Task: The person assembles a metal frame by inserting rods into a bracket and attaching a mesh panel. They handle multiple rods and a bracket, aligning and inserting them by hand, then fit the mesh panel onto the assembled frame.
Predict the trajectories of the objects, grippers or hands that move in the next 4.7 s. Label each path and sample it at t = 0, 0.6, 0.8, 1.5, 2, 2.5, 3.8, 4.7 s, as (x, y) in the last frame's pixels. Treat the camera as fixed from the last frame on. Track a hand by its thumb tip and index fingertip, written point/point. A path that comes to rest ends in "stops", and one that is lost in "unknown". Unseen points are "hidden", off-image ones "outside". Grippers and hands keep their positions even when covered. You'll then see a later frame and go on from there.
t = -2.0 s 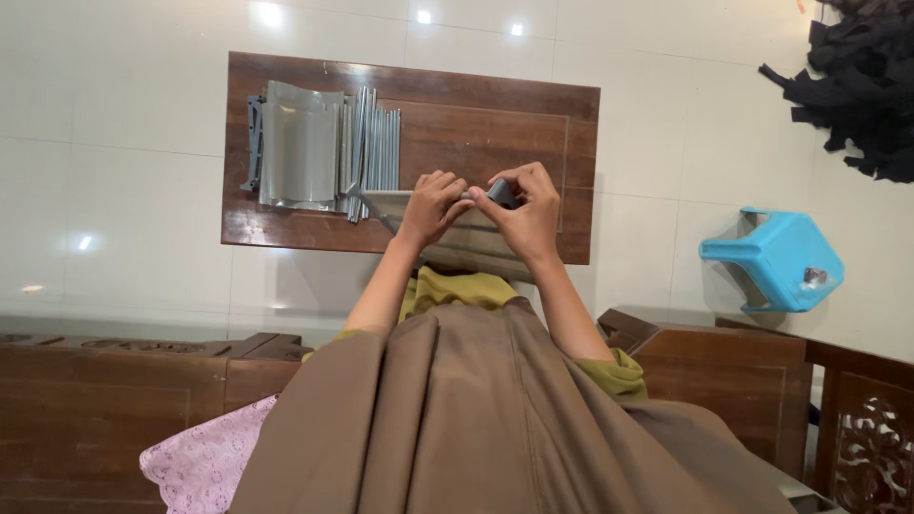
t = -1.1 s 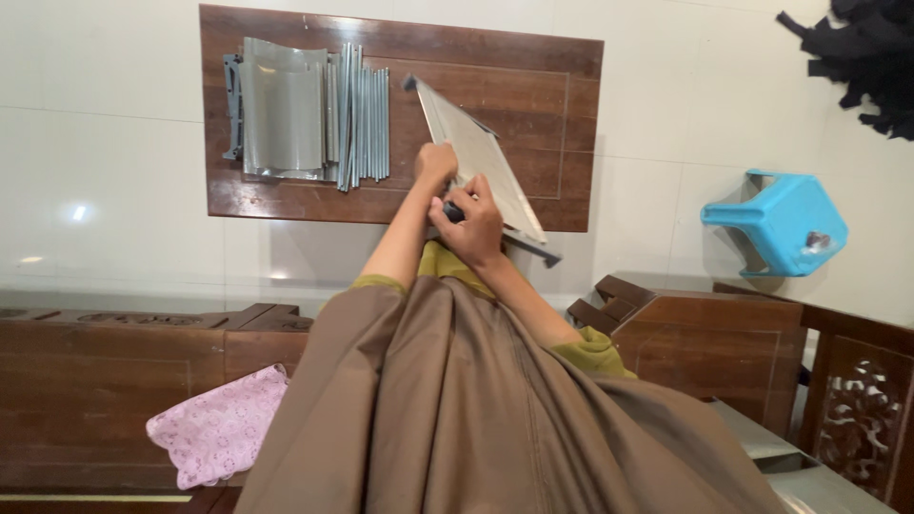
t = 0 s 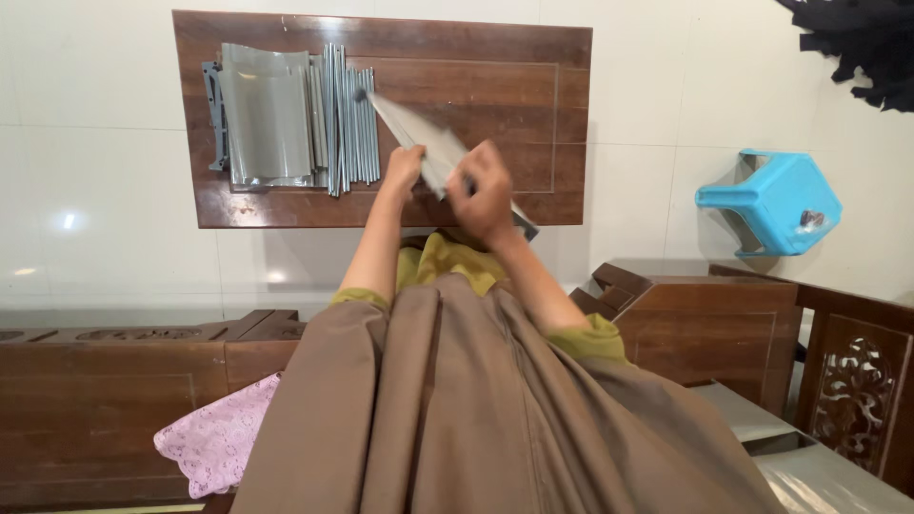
gray plastic side bracket: (497, 206) (465, 180) (464, 168) (472, 104) (517, 139) (564, 156) (475, 168) (388, 163)
gray plastic side bracket: (364, 97) (455, 109) (430, 118) (321, 158) (332, 174) (357, 117) (442, 66) (442, 66)
gray fabric shelf panel: (433, 147) (451, 189) (474, 156) (400, 173) (429, 191) (444, 140) (441, 128) (441, 128)
metal rod: hidden hidden hidden (439, 132) (450, 159) (481, 144) (475, 106) (491, 213)
left hand: (422, 144)/(427, 159) (425, 193)/(438, 191) (395, 188)/(419, 187) (447, 166)/(441, 162) (444, 175)/(437, 172) (473, 162)/(475, 152) (438, 181)/(436, 172) (377, 174)/(383, 166)
right hand: (453, 173)/(459, 175) (505, 104)/(493, 99) (551, 110)/(541, 95) (480, 157)/(488, 128) (492, 156)/(484, 134) (549, 140)/(565, 144) (489, 140)/(489, 143) (400, 196)/(410, 187)

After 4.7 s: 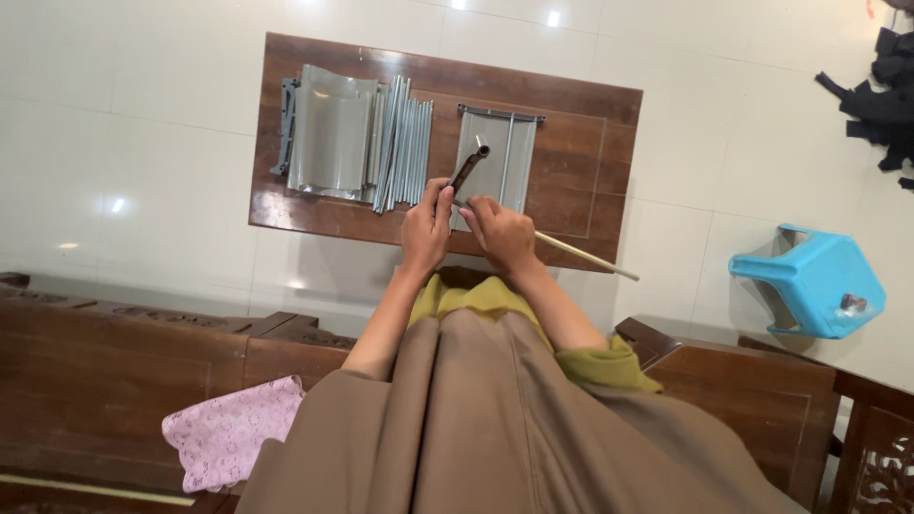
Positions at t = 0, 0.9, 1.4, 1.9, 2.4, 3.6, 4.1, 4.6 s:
gray plastic side bracket: (457, 180) (424, 192) (420, 181) (355, 156) (368, 153) (329, 139) (285, 139) (312, 118)
metal rod: (548, 240) (533, 255) (525, 263) (442, 165) (440, 160) (409, 125) hidden hidden
left hand: (447, 188)/(450, 183) (411, 199)/(419, 190) (404, 194)/(410, 184) (344, 171)/(363, 170) (359, 160)/(371, 166) (322, 141)/(333, 144) (279, 132)/(285, 131) (303, 137)/(305, 149)
right hand: (462, 213)/(472, 205) (428, 212)/(433, 223) (416, 215)/(428, 209) (435, 175)/(449, 172) (448, 205)/(444, 203) (390, 159)/(394, 160) (281, 140)/(285, 139) (313, 121)/(324, 122)

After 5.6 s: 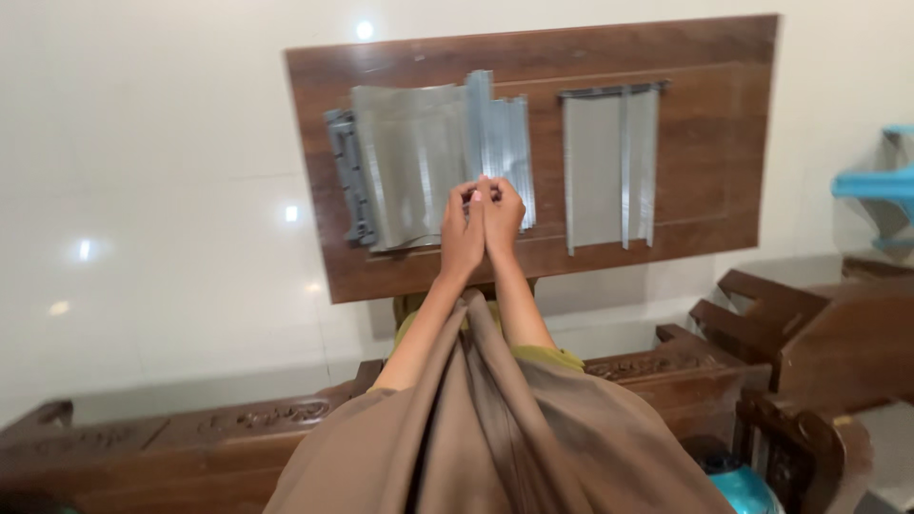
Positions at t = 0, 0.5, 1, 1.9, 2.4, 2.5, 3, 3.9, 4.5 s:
gray plastic side bracket: (613, 90) (613, 90) (613, 90) (710, 89) (657, 197) (655, 200) (626, 208) (611, 208) (647, 277)
gray fabric shelf panel: (610, 168) (610, 168) (610, 168) (720, 157) (763, 212) (775, 190) (783, 160) (894, 119) outside
metal rod: (654, 166) (654, 166) (654, 166) (732, 180) (773, 236) (792, 229) (823, 214) (825, 220) (813, 216)
metal rod: (626, 167) (626, 167) (626, 167) hidden hidden hidden hidden (794, 179) (738, 241)
metal rod: (567, 174) (567, 174) (567, 174) hidden hidden hidden (778, 97) (769, 70) (805, 171)
left hand: (477, 194)/(478, 187) (670, 216)/(654, 208) (637, 194)/(627, 196) (640, 167)/(637, 175) (679, 195)/(669, 199) (672, 219)/(660, 217) (670, 219)/(676, 213) (655, 233)/(676, 228) (736, 248)/(703, 236)
right hand: (483, 177)/(480, 187) (646, 214)/(640, 220) (650, 202)/(651, 203) (742, 204)/(749, 197) (828, 255)/(840, 242) (846, 242)/(862, 228) (799, 236)/(788, 251) (815, 206)/(798, 222) (806, 206)/(784, 205)

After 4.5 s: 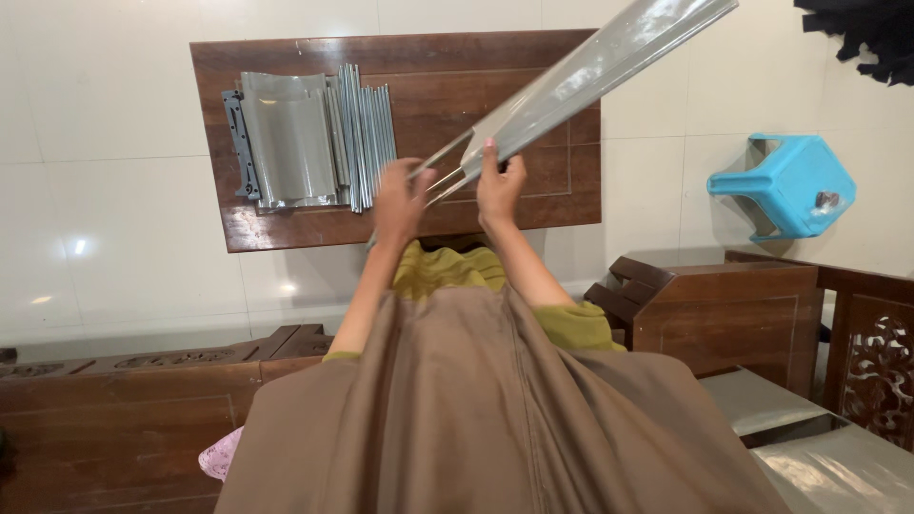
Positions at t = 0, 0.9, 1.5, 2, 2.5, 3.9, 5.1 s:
gray plastic side bracket: (388, 207) (360, 223) (357, 278) (291, 310) (171, 296) (158, 261) (137, 162)
gray fabric shelf panel: (593, 74) (605, 87) (545, 120) (441, 131) (311, 120) (291, 130) (291, 130)
metal rod: (507, 154) (493, 162) (418, 182) (279, 184) (173, 162) (169, 161) (286, 202)
metal rod: (454, 176) (472, 160) (413, 181) (273, 183) (170, 160) (169, 156) (265, 148)
metal rod: (493, 116) (492, 117) (430, 153) (294, 151) (207, 131) (201, 133) (208, 35)
left hand: (428, 174)/(417, 169) (422, 210)/(411, 210) (397, 215)/(392, 222) (282, 225)/(287, 233) (169, 205)/(178, 221) (170, 186)/(191, 191) (88, 161)/(135, 176)
right hand: (491, 143)/(487, 146) (518, 128)/(516, 134) (517, 127)/(528, 118) (424, 152)/(440, 132) (307, 172)/(311, 153) (233, 175)/(230, 170) (188, 255)/(187, 239)

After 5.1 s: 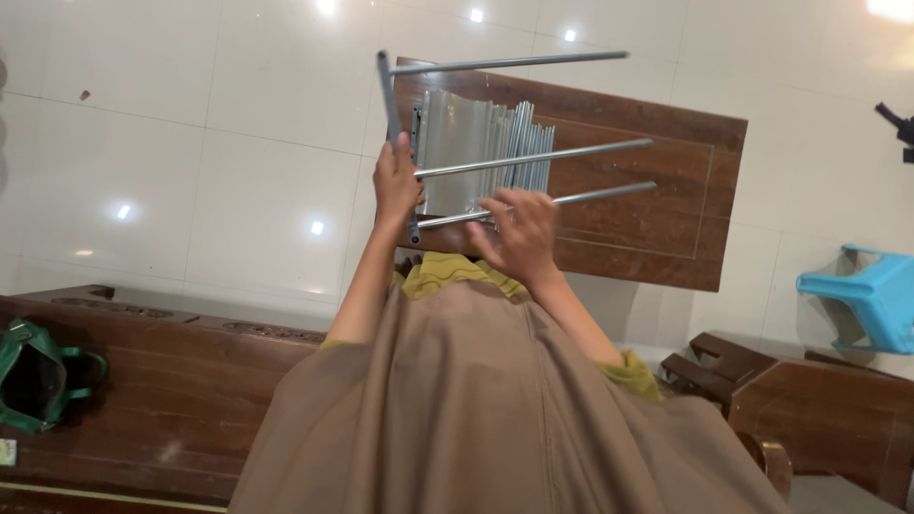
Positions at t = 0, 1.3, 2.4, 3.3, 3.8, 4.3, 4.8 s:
gray plastic side bracket: (398, 146) (442, 158) (425, 158) (432, 167) (398, 148) (429, 169) (435, 162)
metal rod: (540, 204) (544, 278) (534, 245) (536, 264) (519, 220) (522, 139) (504, 142)
metal rod: (534, 157) (568, 229) (548, 204) (555, 222) (532, 194) (561, 212) (554, 198)
metal rod: (508, 63) (596, 123) (540, 110) (572, 125) (531, 94) (561, 117) (554, 114)
left hand: (403, 133)/(414, 155) (448, 155)/(447, 176) (436, 151)/(432, 177) (435, 160)/(433, 185) (406, 142)/(407, 170) (432, 163)/(435, 190) (438, 159)/(440, 185)
right hand: (481, 225)/(493, 211) (429, 236)/(437, 251) (422, 245)/(435, 241) (426, 255)/(438, 253) (498, 234)/(498, 234) (550, 217)/(546, 216) (495, 219)/(499, 214)

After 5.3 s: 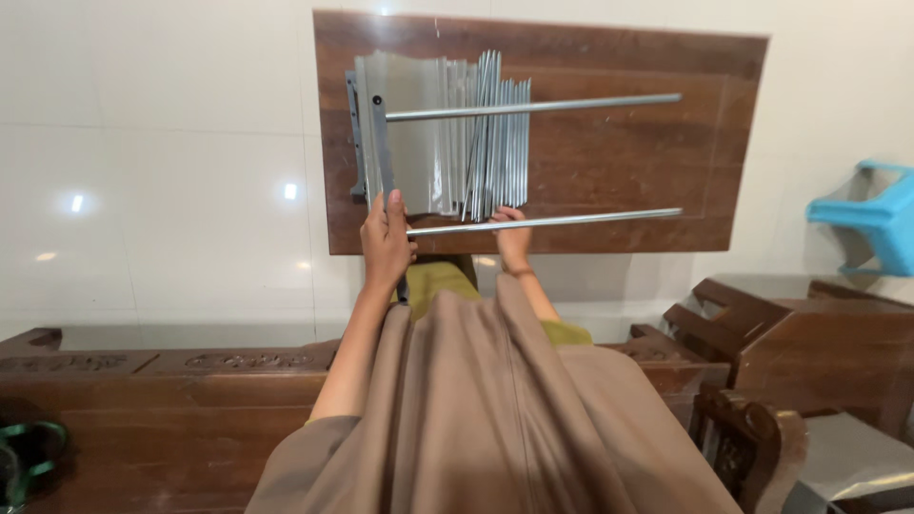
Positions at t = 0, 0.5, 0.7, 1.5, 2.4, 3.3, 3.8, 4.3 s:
gray plastic side bracket: (388, 194) (367, 207) (375, 225) (398, 237) (412, 228) (401, 204) (428, 196) (421, 188)
metal rod: (544, 221) (565, 223) (558, 257) (548, 287) (548, 296) (549, 182) (514, 134) (496, 150)
metal rod: (534, 107) (545, 80) (540, 123) (563, 173) (572, 184) (541, 133) (568, 130) (538, 130)
left hand: (395, 194)/(405, 219) (369, 207)/(387, 232) (373, 220)/(394, 242) (396, 236)/(403, 255) (410, 227)/(415, 248) (400, 203)/(411, 227) (429, 193)/(434, 217) (422, 185)/(428, 210)
right hand: (497, 211)/(497, 205) (522, 241)/(530, 241) (427, 293)/(436, 273) (422, 282)/(421, 280) (417, 280)/(430, 272) (539, 185)/(549, 181) (520, 195)/(525, 197) (493, 200)/(498, 196)

